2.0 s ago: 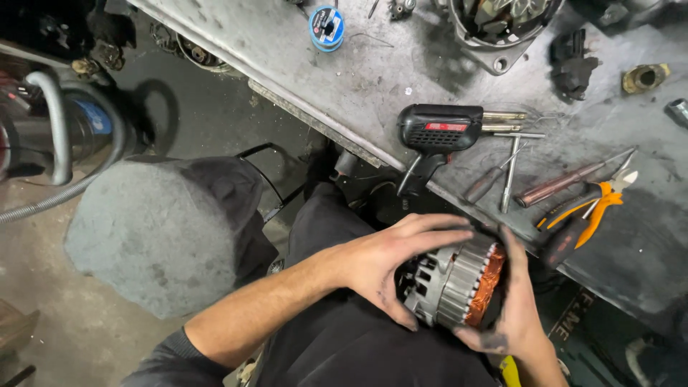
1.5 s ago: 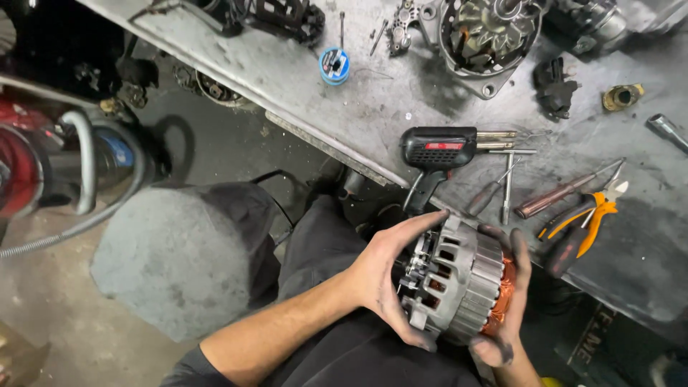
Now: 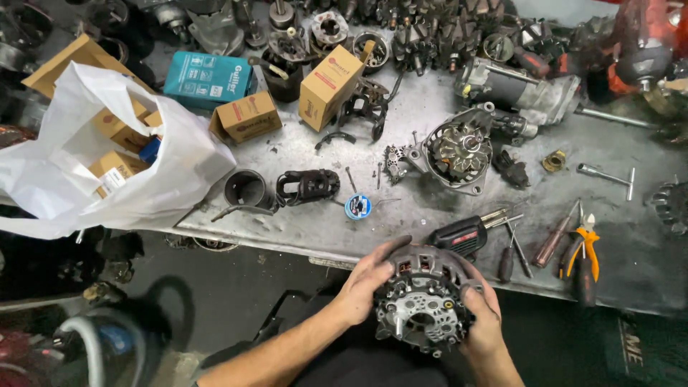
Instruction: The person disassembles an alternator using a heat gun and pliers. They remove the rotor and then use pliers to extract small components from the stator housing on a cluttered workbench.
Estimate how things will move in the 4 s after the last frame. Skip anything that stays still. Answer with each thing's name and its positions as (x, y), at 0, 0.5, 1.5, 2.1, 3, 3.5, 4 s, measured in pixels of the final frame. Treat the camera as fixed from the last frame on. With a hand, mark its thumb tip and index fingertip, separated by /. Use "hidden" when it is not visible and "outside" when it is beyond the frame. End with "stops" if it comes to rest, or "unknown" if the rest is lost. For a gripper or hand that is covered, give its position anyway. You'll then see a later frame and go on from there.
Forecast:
alternator stator housing with copper windings: (423, 301) (421, 298) (410, 299) (409, 301) (410, 304) (407, 307) (400, 296)
left hand: (393, 270)/(411, 245) (398, 264)/(409, 243) (382, 290)/(408, 252) (384, 305)/(408, 254) (391, 304)/(408, 255) (388, 296)/(402, 256) (386, 249)/(396, 252)
right hand: (465, 292)/(449, 260) (469, 303)/(448, 257) (450, 308)/(430, 259) (442, 294)/(424, 260) (437, 297)/(424, 266) (437, 296)/(425, 268) (435, 282)/(428, 263)

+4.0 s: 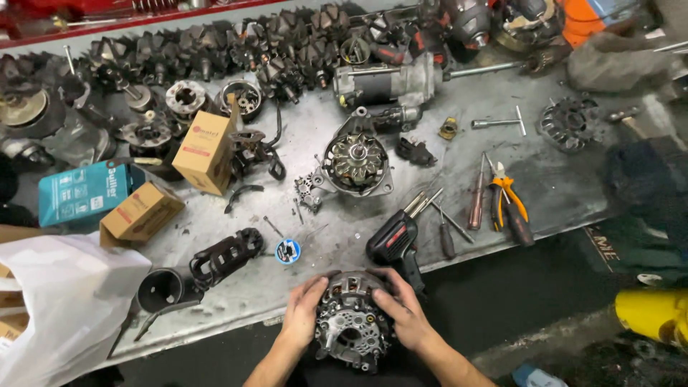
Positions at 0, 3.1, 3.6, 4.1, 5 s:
alternator stator housing with copper windings: (353, 320) (344, 265) (324, 256) stops
needle-nose pliers with orange-black handles: hidden hidden (444, 280) (377, 331) (349, 329)
left hand: (323, 280)/(337, 276) (330, 312)/(296, 259) (306, 297)/(326, 227) (306, 305)/(308, 247) (314, 299)/(315, 243)

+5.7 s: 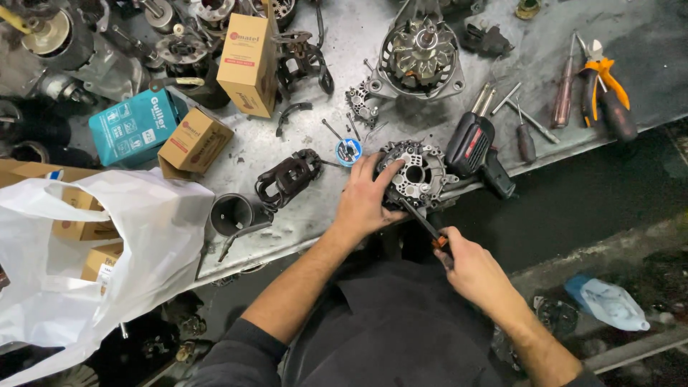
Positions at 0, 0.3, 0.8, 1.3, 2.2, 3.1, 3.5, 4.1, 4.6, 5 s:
alternator stator housing with copper windings: (412, 176) (412, 175) (414, 177) (414, 176) (413, 177) (421, 179) stops
needle-nose pliers with orange-black handles: (439, 239) (438, 236) (447, 255) (434, 246) (451, 245) (450, 265) (441, 268) (435, 264) stops
left hand: (401, 218)/(400, 159) (401, 217)/(400, 158) (400, 206)/(402, 162) (395, 211)/(402, 163) (401, 218)/(402, 165) (423, 218)/(427, 203) (409, 229)/(426, 181) stops
right hand: (437, 254)/(442, 236) (440, 252)/(445, 231) (442, 268)/(447, 247) (431, 260)/(429, 250) (448, 259)/(449, 245) (448, 277)/(437, 265) (443, 278)/(429, 267) (438, 276)/(425, 260) stops

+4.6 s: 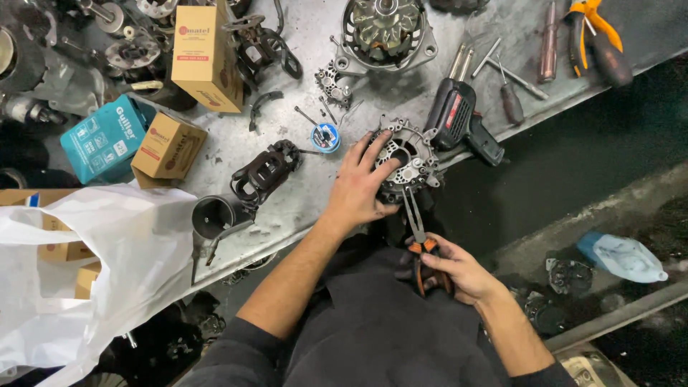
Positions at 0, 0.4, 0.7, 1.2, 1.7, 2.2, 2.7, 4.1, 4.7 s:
needle-nose pliers with orange-black handles: (421, 244) (421, 245) (419, 242) (421, 242) (447, 225) (414, 238) (409, 236) (434, 235) (434, 224)
left hand: (393, 209)/(397, 164) (393, 209)/(397, 164) (393, 208)/(397, 164) (394, 208)/(399, 164) (391, 210)/(398, 164) (397, 204)/(395, 159) (397, 204)/(397, 157) (405, 185)/(389, 163) (402, 177)/(389, 159)
right hand: (425, 256)/(413, 242) (423, 255)/(411, 241) (423, 252)/(409, 239) (411, 251)/(410, 253) (441, 242)/(443, 243) (397, 245)/(401, 251) (397, 243)/(397, 245) (430, 250)/(421, 243) (432, 243)/(421, 237)

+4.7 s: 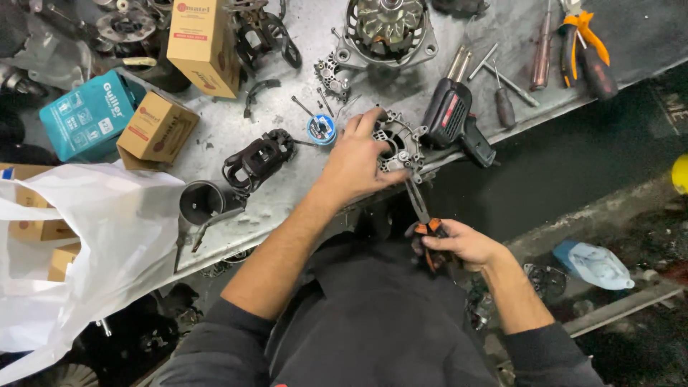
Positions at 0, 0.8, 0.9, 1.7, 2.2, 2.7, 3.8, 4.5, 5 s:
needle-nose pliers with orange-black handles: (427, 224) (448, 206) (454, 200) (407, 231) (454, 194) (458, 183) (438, 237) (422, 236) (423, 231)
left hand: (400, 174)/(388, 156) (401, 180)/(391, 154) (401, 180)/(391, 154) (401, 177)/(387, 153) (399, 177)/(386, 153) (399, 177)/(385, 155) (401, 199)/(390, 161) (405, 184)/(393, 159) (406, 182)/(392, 151)
right hand: (425, 242)/(413, 236) (440, 226)/(448, 227) (447, 223)/(457, 221) (395, 241)/(398, 245) (448, 220)/(457, 215) (462, 210)/(475, 203) (431, 252)/(427, 241) (421, 249)/(411, 244) (422, 241)/(409, 240)

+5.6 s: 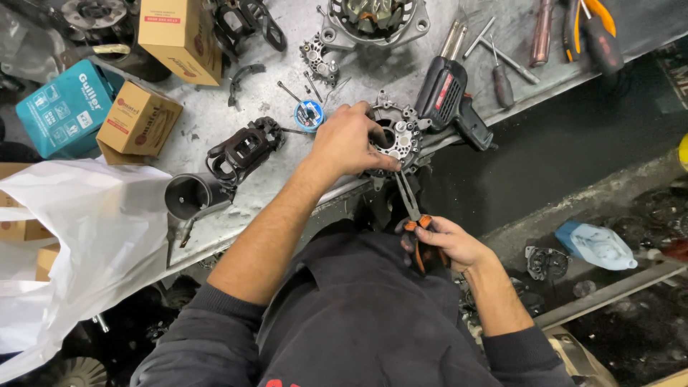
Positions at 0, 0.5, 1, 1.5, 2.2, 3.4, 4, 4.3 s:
alternator stator housing with copper windings: (390, 135) (389, 136) (389, 135) (389, 137) (391, 136) (387, 141) (385, 150) (382, 143)
needle-nose pliers with orange-black handles: (417, 220) (418, 222) (417, 223) (418, 224) (417, 223) (399, 234) (425, 240) (421, 234)
left hand: (395, 172)/(380, 139) (395, 173)/(380, 139) (395, 172)/(380, 141) (396, 173)/(381, 140) (396, 172)/(382, 142) (393, 174)/(381, 147) (358, 195)/(380, 149) (382, 195)/(378, 148)
right hand: (417, 231)/(405, 230) (418, 232)/(403, 231) (420, 231)/(405, 229) (419, 232)/(405, 232) (419, 231)/(408, 233) (384, 239)/(387, 245) (424, 251)/(412, 246) (417, 245)/(408, 243)

